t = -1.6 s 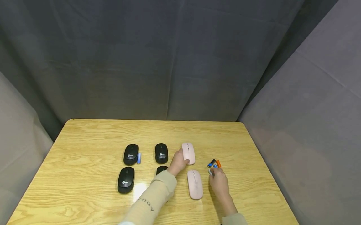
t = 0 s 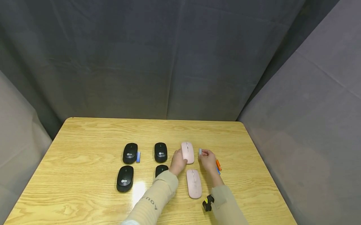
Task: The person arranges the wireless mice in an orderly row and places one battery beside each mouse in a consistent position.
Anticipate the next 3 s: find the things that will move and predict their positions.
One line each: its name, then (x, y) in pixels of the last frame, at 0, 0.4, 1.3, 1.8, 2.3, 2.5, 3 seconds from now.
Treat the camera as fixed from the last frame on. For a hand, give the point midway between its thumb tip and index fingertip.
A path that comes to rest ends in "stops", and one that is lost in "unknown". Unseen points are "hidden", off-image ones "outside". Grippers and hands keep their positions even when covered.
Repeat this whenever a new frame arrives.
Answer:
right hand: (205, 152) (202, 150) (200, 151) (201, 151) (201, 150) (201, 149) (211, 145)

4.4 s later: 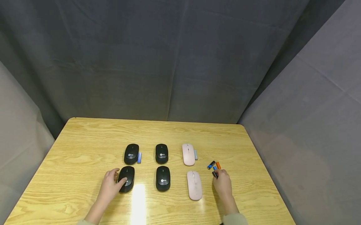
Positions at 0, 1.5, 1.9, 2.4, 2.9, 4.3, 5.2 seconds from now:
black and blue battery: (215, 175) (188, 164) (164, 167) (144, 173) (139, 177) stops
right hand: (220, 172) (194, 161) (170, 163) (151, 170) (146, 175) (144, 175) (148, 166)

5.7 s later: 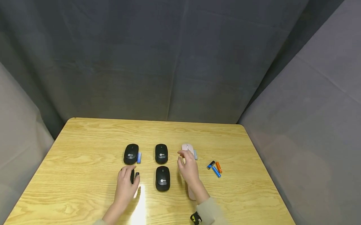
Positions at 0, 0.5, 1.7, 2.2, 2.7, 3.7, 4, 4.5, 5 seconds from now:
bright blue battery: (217, 172) hidden (215, 170) (215, 170) (215, 170) (208, 173) (206, 178) (204, 180) (203, 182)
left hand: (145, 170) (173, 170) (196, 179) stops
right hand: (184, 154) (209, 156) (219, 167) (219, 167) (219, 167) (213, 170) (211, 175) (209, 177) (207, 178)

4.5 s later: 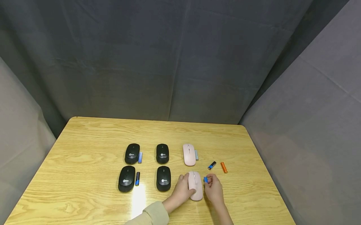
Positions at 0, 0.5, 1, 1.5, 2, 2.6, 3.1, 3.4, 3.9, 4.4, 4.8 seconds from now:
orange battery: (224, 167) (224, 167) (224, 167) (224, 167) (224, 167) (224, 167) (224, 167) (222, 165) (222, 165) (223, 164) (219, 155)
left hand: (197, 180) (197, 180) (197, 180) (197, 180) (196, 169) (172, 148) (165, 148) stops
right hand: (210, 178) (208, 179) (208, 179) (208, 179) (215, 167) (227, 156) (229, 161) (228, 163) (227, 164) (227, 163) (221, 154)

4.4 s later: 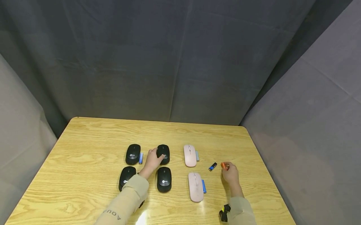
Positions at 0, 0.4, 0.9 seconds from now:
orange battery: (224, 166) (219, 157) (202, 146)
right hand: (228, 164) (222, 155) (206, 145)

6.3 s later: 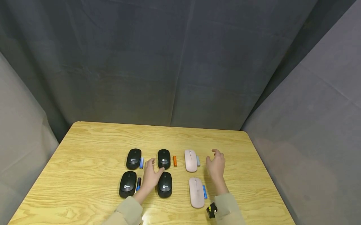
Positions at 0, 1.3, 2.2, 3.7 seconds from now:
black and blue battery: hidden (214, 171) (214, 168) (184, 172)
left hand: (165, 161) (167, 178) stops
right hand: (215, 153) (221, 167) (219, 165) (189, 169)

